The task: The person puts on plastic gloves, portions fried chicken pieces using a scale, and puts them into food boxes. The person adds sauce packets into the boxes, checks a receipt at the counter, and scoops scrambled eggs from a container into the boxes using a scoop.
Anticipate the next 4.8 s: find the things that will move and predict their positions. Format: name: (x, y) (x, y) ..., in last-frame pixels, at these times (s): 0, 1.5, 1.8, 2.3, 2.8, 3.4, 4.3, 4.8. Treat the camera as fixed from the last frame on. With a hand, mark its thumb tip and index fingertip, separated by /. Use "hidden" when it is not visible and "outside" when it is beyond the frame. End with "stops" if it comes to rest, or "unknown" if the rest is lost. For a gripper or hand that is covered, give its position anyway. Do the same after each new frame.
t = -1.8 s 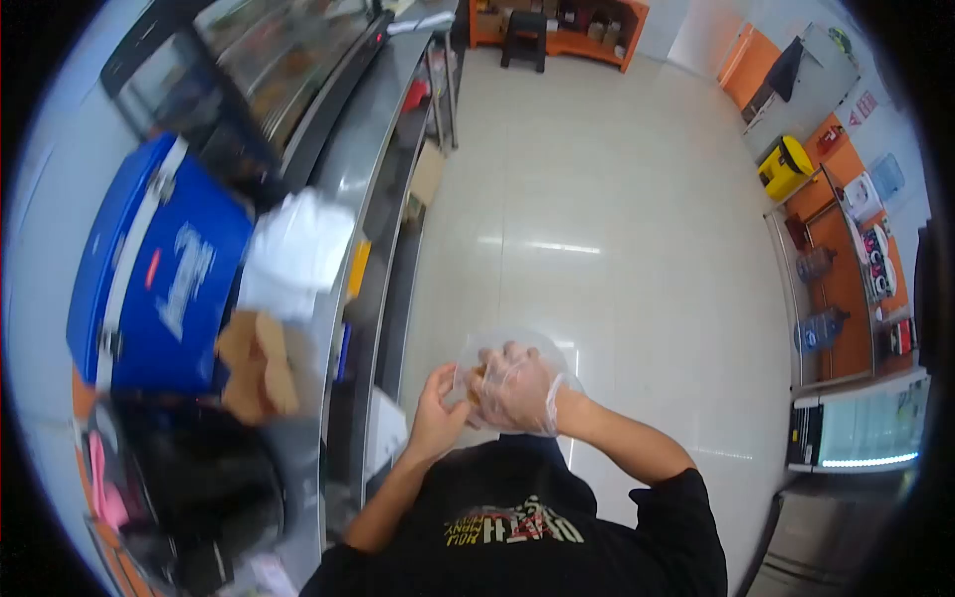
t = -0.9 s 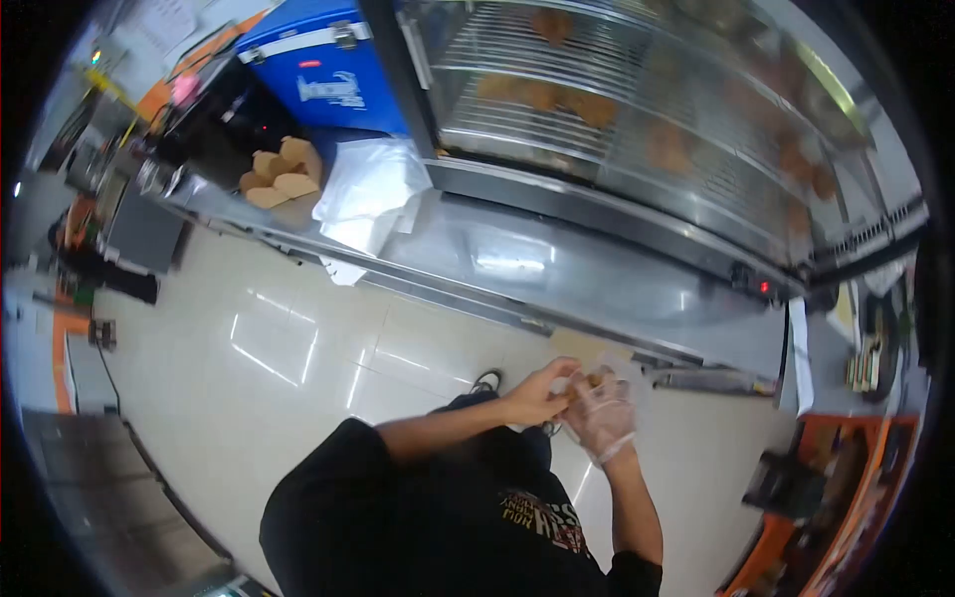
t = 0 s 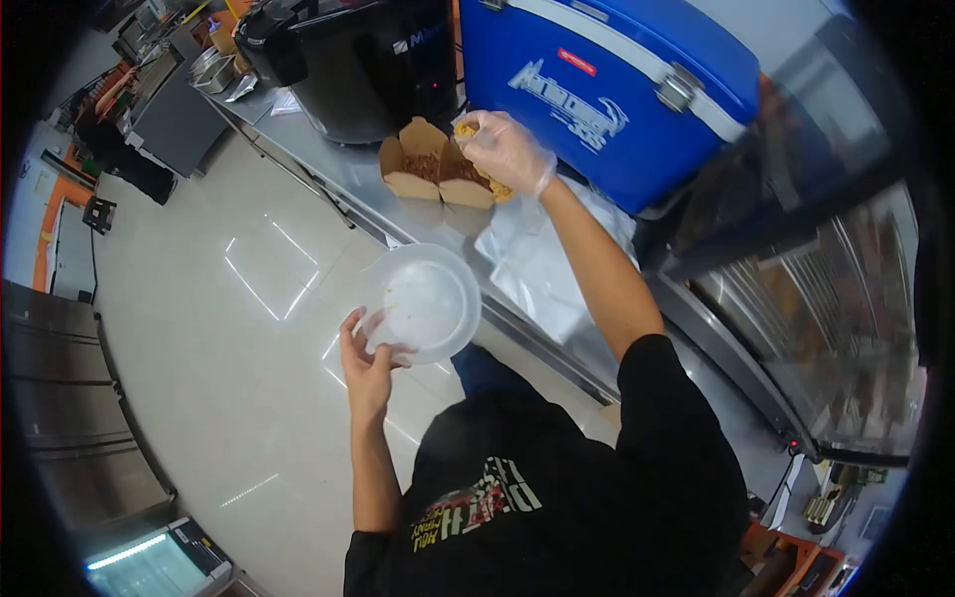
clear plastic bowl: (422, 303) (278, 194) (205, 193) (143, 88) (221, 3) (264, 3) stops
portion of fried chicken pieces: (469, 134) (418, 98) hidden hidden hidden hidden hidden hidden
portion of fried chicken pieces: hidden hidden hidden hidden hidden hidden (258, 45) (231, 5)
left hand: (385, 351)/(360, 311) (255, 223)/(247, 211) (184, 216)/(179, 211) (132, 110)/(130, 109) (212, 10)/(216, 8) (244, 4)/(248, 4) (175, 107)/(175, 109) (182, 132)/(184, 134)
right hand: (466, 150)/(460, 129) (464, 84)/(457, 77) (231, 168)/(231, 167) (198, 86)/(200, 81) (235, 43)/(247, 40) (243, 51)/(251, 48) (241, 39)/(255, 36) (214, 8)/(225, 3)

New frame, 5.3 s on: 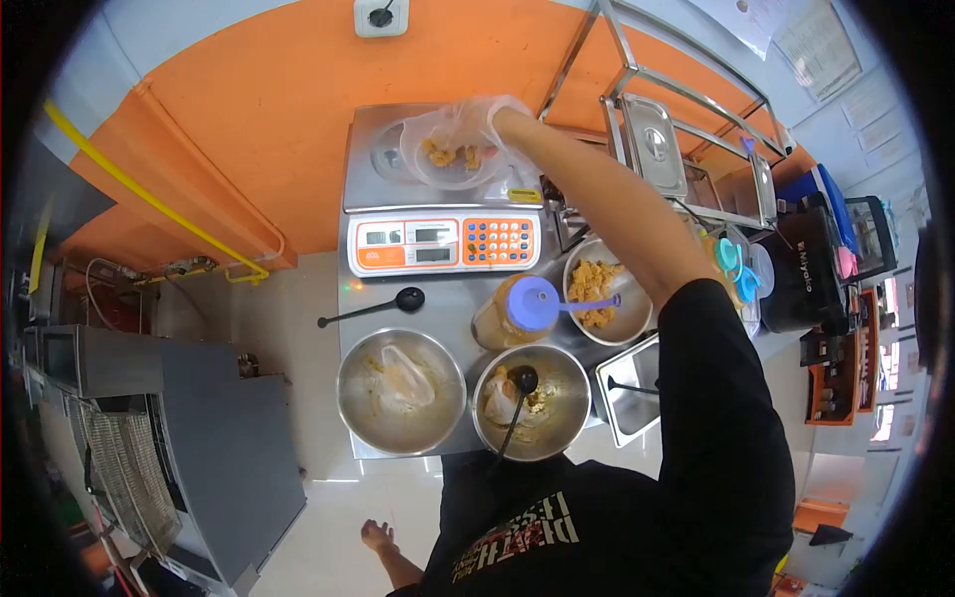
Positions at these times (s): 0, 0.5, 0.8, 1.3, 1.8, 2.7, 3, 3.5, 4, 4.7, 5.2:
clear plastic bowl: (446, 151) (446, 151) (446, 151) (446, 151) (446, 151) (446, 151) (446, 151) (446, 151) (451, 146) (632, 177) (804, 344)
steel bowl of fried chicken: (606, 291) (606, 291) (606, 291) (606, 291) (606, 291) (606, 291) (606, 291) (606, 291) (601, 293) (643, 327) (780, 411)
portion of fried chicken pieces: (451, 154) (451, 149) (451, 149) (451, 149) (451, 149) (451, 149) (451, 149) (451, 149) (455, 149) (642, 176) (805, 350)
left hand: (370, 521)/(367, 518) (366, 507)/(363, 505) (355, 493)/(352, 490) (371, 506)/(368, 503) (357, 497)/(354, 492) (363, 512)/(361, 508) (343, 493)/(341, 490) (238, 357)/(235, 348) (406, 154)/(399, 161) (555, 190)/(526, 152) (807, 355)/(795, 326)
right hand: (448, 139)/(459, 125) (595, 306)/(601, 294) (586, 311)/(593, 294) (602, 299)/(611, 299) (606, 284)/(618, 278) (586, 221)/(587, 236) (602, 284)/(610, 294) (605, 291)/(614, 297) (649, 293)/(652, 296) (676, 331)/(670, 333) (795, 410)/(796, 396)

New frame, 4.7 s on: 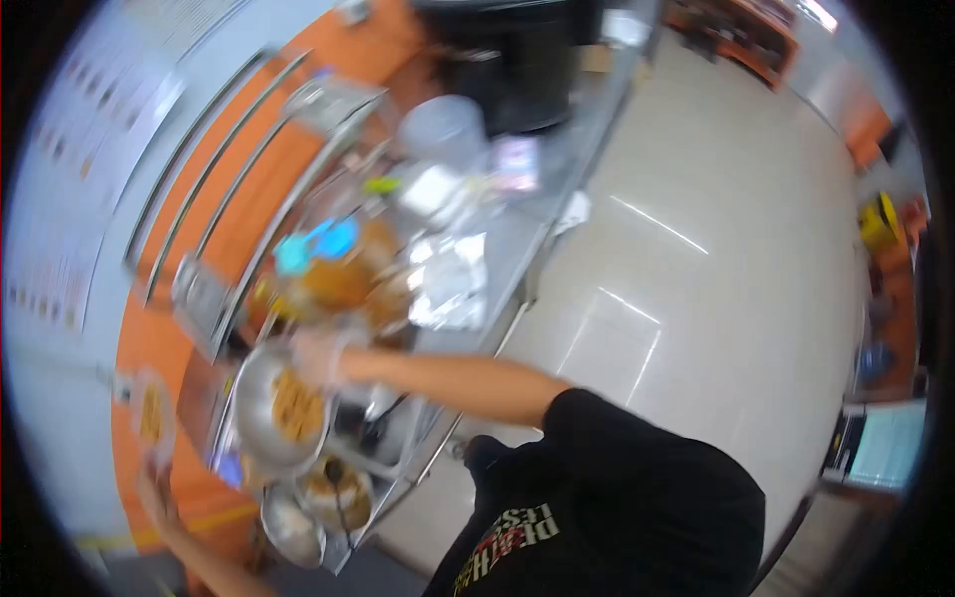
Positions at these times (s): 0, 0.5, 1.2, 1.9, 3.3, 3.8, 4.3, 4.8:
clear plastic bowl: (152, 418) (415, 175) (636, 15) (610, 4) hidden hidden hidden hidden
steel bowl of fried chicken: (284, 407) (629, 191) (706, 58) (658, 20) outside outside outside outside
portion of fried chicken pieces: (151, 413) (401, 198) (624, 27) (605, 22) hidden hidden hidden hidden
left hand: (154, 459)/(151, 444) (346, 242)/(317, 238) (639, 35)/(622, 34) (622, 28)/(606, 19) (619, 20)/(611, 29) outside outside outside
right hand: (312, 372)/(323, 369) (655, 159)/(635, 145) (726, 60)/(721, 59) (677, 19)/(670, 19) outside outside outside outside

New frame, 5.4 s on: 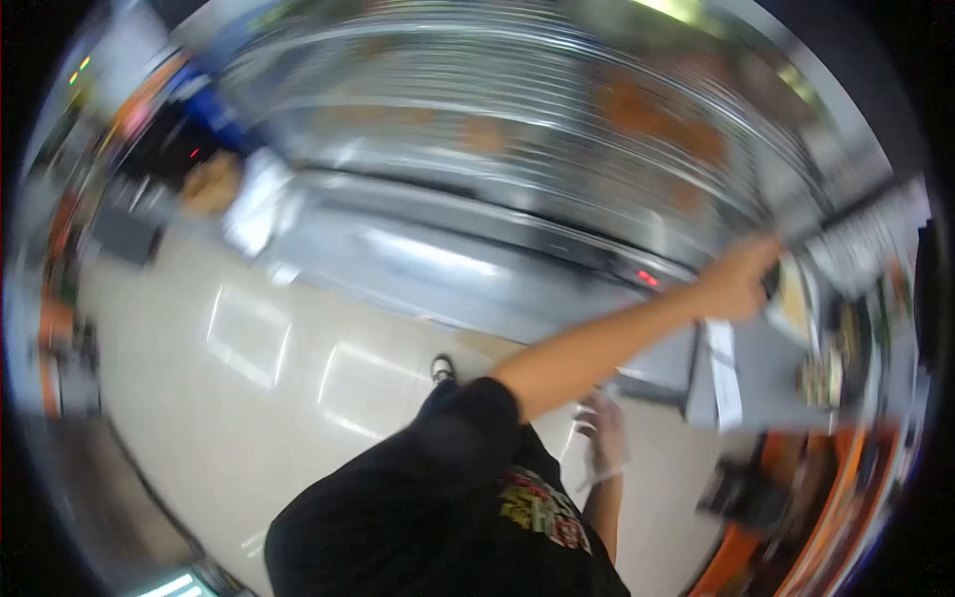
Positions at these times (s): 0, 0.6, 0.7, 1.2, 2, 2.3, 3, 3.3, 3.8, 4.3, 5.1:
brown paper food box: (201, 193) (201, 193) (201, 193) (188, 198) (441, 329) (687, 398) (784, 368) stops
brown paper food box: (219, 175) (219, 175) (219, 175) (208, 184) (502, 439) (736, 457) (802, 380) stops
portion of fried chicken pieces: (212, 183) (212, 183) (212, 183) (210, 182) (509, 434) (728, 455) (794, 374) (797, 372) hidden hidden hidden
portion of fried chicken pieces: hidden (191, 198) (191, 198) (181, 196) (437, 336) (696, 410) (789, 375) (791, 381) hidden hidden hidden
sliding glass warmer door: (671, 157) hidden hidden hidden (657, 125) (657, 125) (657, 125) (657, 125) (657, 125) hidden hidden
left hand: (754, 293)/(775, 257) (205, 241)/(182, 247) (202, 220)/(174, 228) (194, 200)/(170, 206) (425, 367)/(420, 307) (679, 432)/(679, 374) (776, 401)/(772, 359) (688, 441)/(690, 427) (417, 468)/(414, 455) (244, 444)/(244, 434) (459, 595)/(455, 593)
right hand: (599, 404)/(590, 397) (214, 220)/(219, 170) (207, 200)/(210, 148) (202, 200)/(222, 157) (456, 457)/(534, 458) (717, 458)/(743, 474) (787, 401)/(800, 395) (743, 448)/(741, 446) (422, 405)/(419, 411) (210, 448)/(220, 462) outside

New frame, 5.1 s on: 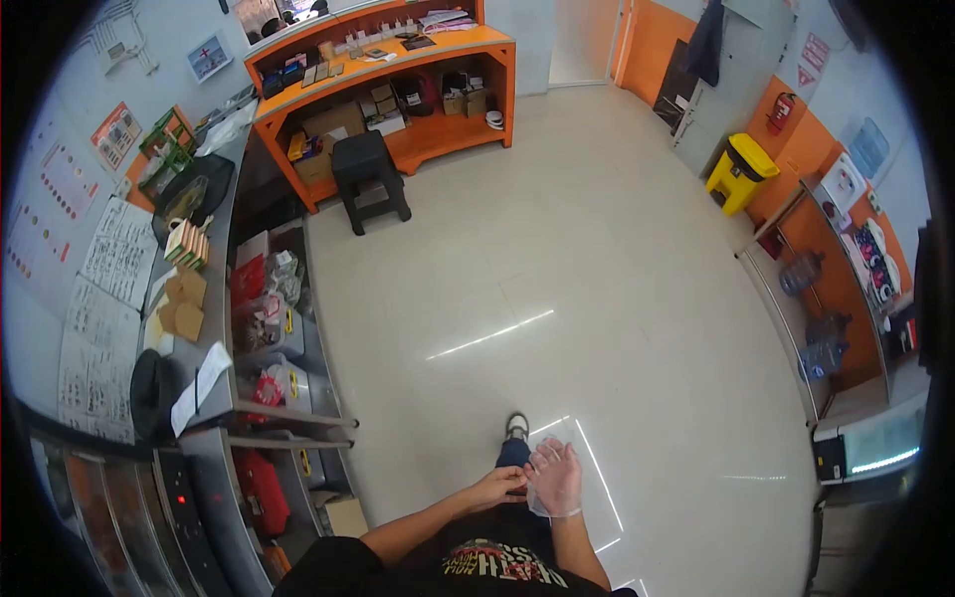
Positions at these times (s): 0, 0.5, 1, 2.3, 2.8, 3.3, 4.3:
short white paper receipt: (378, 57) (378, 57) (378, 57) (383, 48) (360, 41) (366, 12) outside
left hand: (524, 475)/(526, 479) (415, 243)/(417, 245) (398, 123)/(398, 125) (373, 51)/(380, 52) (349, 34)/(352, 36) (350, 12)/(350, 13) outside
right hand: (572, 443)/(551, 440) (442, 191)/(442, 193) (432, 81)/(434, 83) (390, 36)/(387, 40) (375, 38)/(375, 42) (381, 8)/(380, 9) outside

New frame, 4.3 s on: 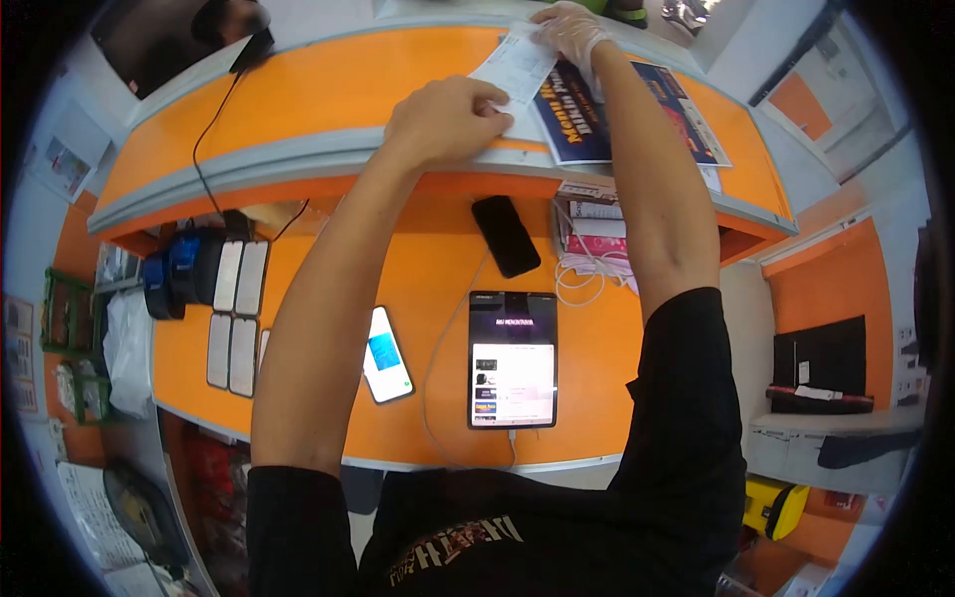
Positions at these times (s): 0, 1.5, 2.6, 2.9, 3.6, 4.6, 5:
left hand: (503, 122)/(494, 98) outside outside outside unknown
right hand: (544, 29)/(542, 23) outside outside outside outside outside outside

